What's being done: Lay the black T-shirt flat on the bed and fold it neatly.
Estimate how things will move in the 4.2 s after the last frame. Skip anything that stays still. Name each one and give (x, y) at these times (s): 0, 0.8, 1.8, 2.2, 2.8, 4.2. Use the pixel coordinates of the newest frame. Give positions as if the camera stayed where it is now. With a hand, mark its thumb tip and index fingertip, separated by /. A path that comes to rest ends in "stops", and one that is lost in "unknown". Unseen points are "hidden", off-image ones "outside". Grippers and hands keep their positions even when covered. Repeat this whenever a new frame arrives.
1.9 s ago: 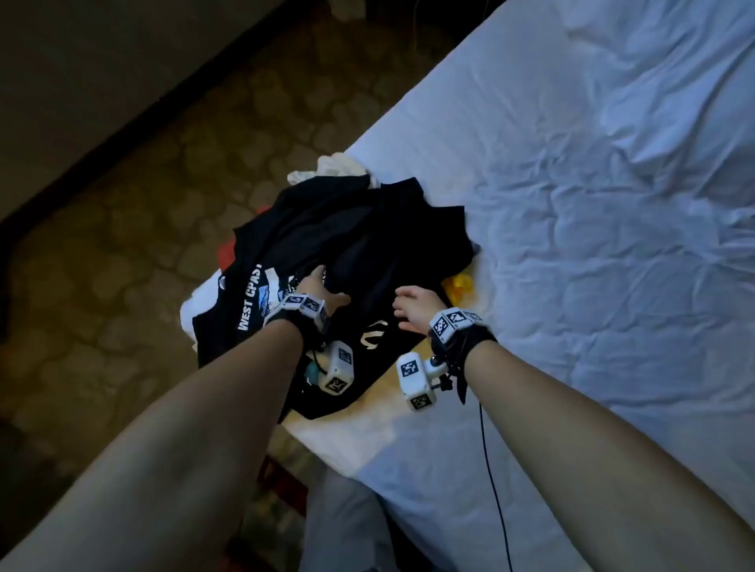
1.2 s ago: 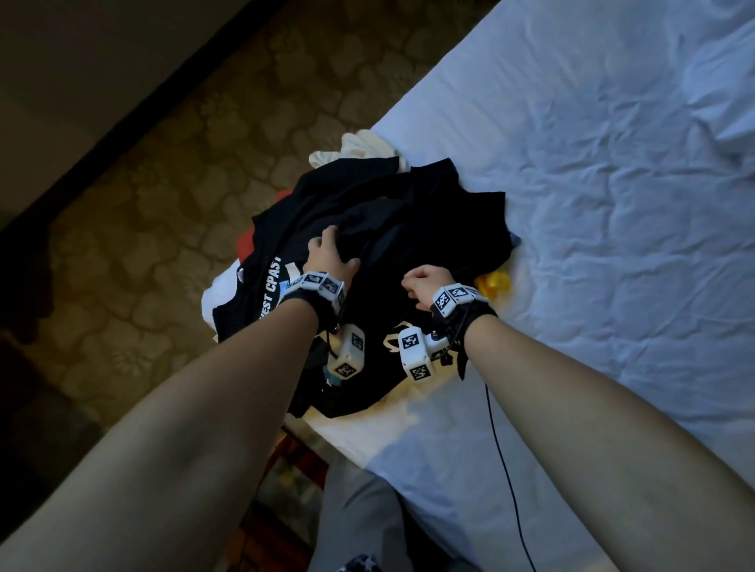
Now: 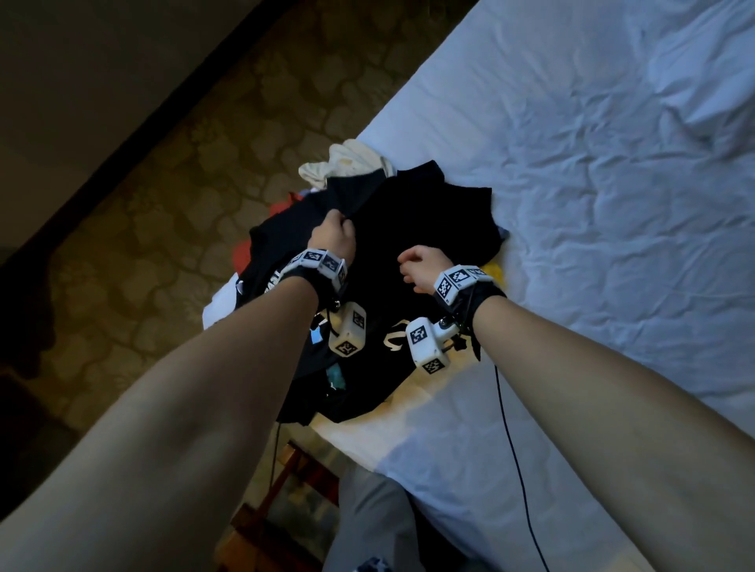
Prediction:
black WEST CPAST T-shirt: (319, 230) (421, 282) hidden hidden hidden hidden
left hand: (349, 221)/(344, 230) (453, 279)/(467, 197) unknown
right hand: (400, 265)/(395, 260) (504, 234)/(516, 241) unknown

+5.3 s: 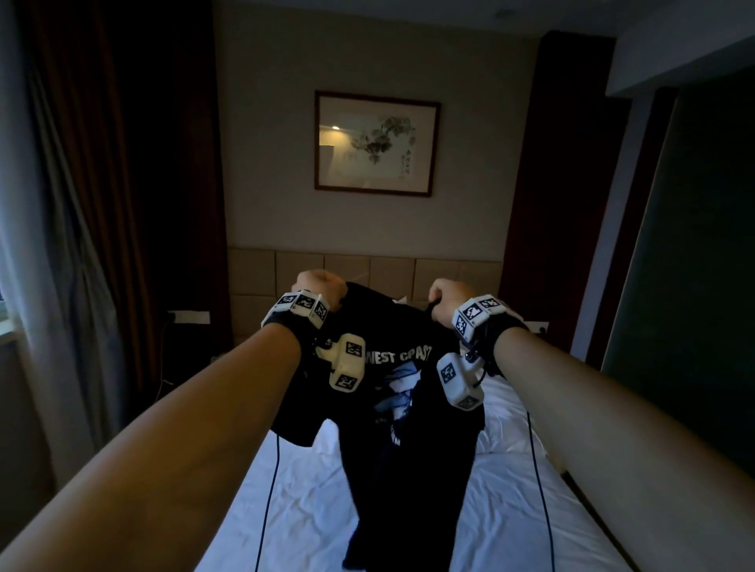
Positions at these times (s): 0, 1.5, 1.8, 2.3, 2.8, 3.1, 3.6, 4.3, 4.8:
black WEST CPAST T-shirt: (401, 413) (387, 416) (410, 448) (524, 561) outside outside outside outside outside
left hand: (339, 290)/(345, 290) (317, 277)/(319, 286) (347, 293)/(335, 297) (388, 376)/(381, 383) (429, 437)/(415, 446) (412, 470)/(404, 471) (384, 492)/(381, 494) (393, 563)/(395, 563) outside
right hand: (438, 313)/(429, 310) (454, 315)/(470, 329) (488, 319)/(488, 328) (580, 384)/(575, 395) (638, 448)/(638, 459) (574, 473)/(595, 490) (495, 493)/(505, 499) (473, 557)/(466, 562) outside

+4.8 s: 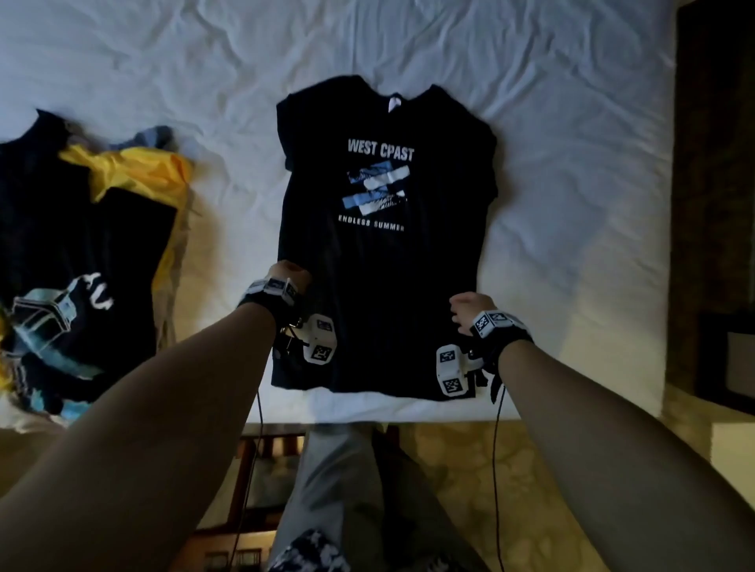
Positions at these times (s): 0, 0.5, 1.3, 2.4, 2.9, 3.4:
black WEST CPAST T-shirt: (380, 242) (377, 246) (381, 269) (422, 236) (444, 6) outside
left hand: (305, 278)/(304, 283) (290, 354)/(285, 337) (259, 314)/(272, 308) unknown
right hand: (451, 304)/(444, 304) (460, 379)/(471, 359) (483, 364)/(483, 348) unknown

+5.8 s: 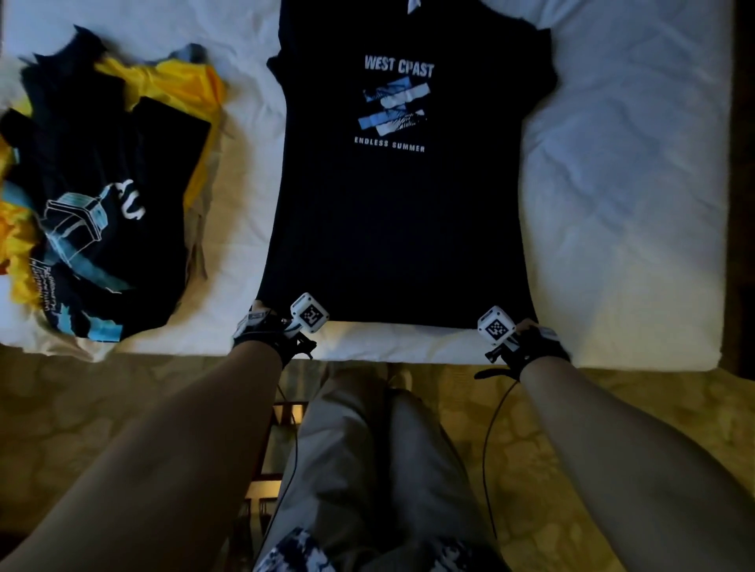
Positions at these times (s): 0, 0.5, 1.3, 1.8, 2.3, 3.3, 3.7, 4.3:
black WEST CPAST T-shirt: hidden (394, 182) (401, 197) (401, 197) (409, 200) (410, 204) (412, 199) (407, 212)

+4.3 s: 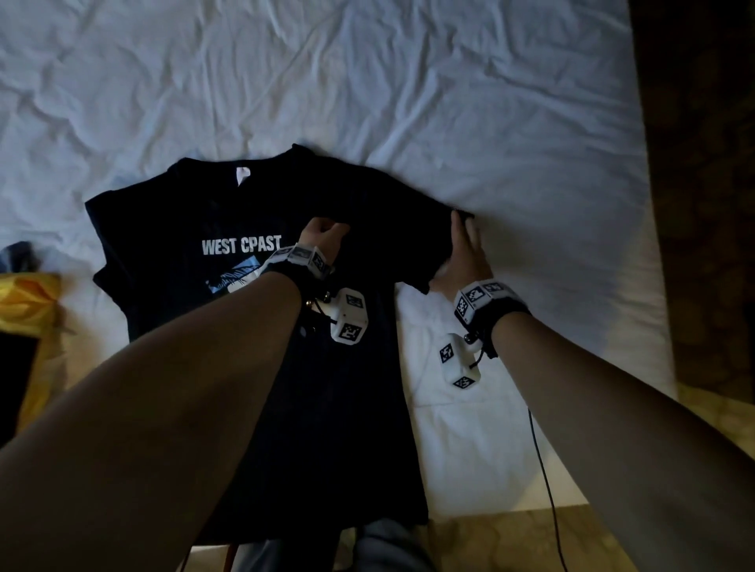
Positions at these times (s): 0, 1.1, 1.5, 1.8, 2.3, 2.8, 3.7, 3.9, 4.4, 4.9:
black WEST CPAST T-shirt: (301, 348) (280, 348) (280, 348) (261, 348) (260, 348) (256, 348) (229, 345) (226, 347) stops
left hand: (343, 222)/(337, 224) (108, 268)/(112, 277) (106, 260)/(104, 269) (80, 254)/(67, 262) (81, 268)/(76, 269) (98, 259)/(81, 279) (54, 271)/(47, 254) (59, 277)/(36, 258) (60, 271)/(48, 290) (72, 268)/(64, 266)
right hand: (424, 280)/(456, 216) (212, 245)/(210, 238) (153, 244)/(153, 239) (141, 248)/(143, 243) (148, 258)/(151, 254) (148, 259)/(152, 254) (144, 261)/(148, 255) (133, 266)/(133, 258) (99, 287)/(94, 274) (109, 266)/(114, 258)

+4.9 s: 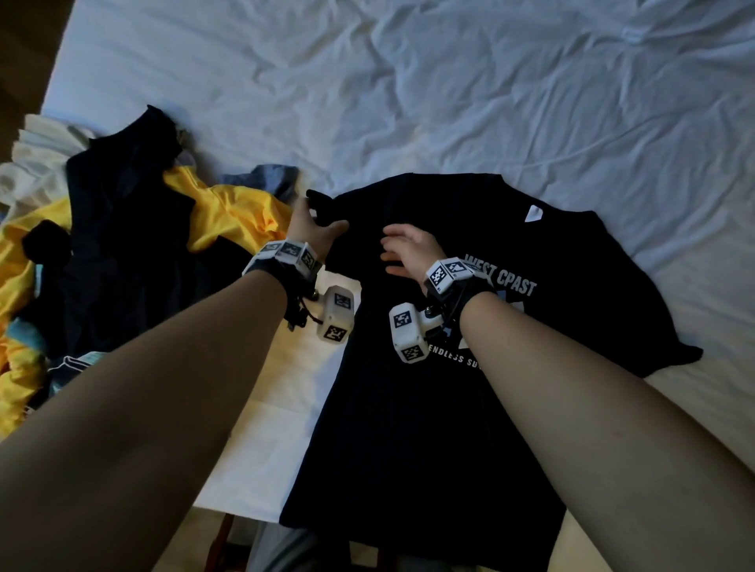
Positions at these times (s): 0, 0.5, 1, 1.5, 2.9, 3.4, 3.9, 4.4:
black WEST CPAST T-shirt: (454, 366) (454, 370) (457, 374) (460, 365) (529, 395) (527, 396) (551, 402) (497, 386)
left hand: (343, 223)/(321, 211) (334, 232)/(338, 214) (390, 202)/(390, 216) (396, 266)/(380, 251) (610, 318)/(607, 319) (626, 324)/(626, 317) (641, 315)/(623, 303) (618, 288)/(631, 261)
right hand: (386, 242)/(382, 232) (382, 242)/(377, 234) (431, 243)/(429, 249) (417, 298)/(444, 248) (674, 346)/(668, 338) (663, 362)/(663, 345) (689, 340)/(676, 321) (607, 354)/(602, 351)

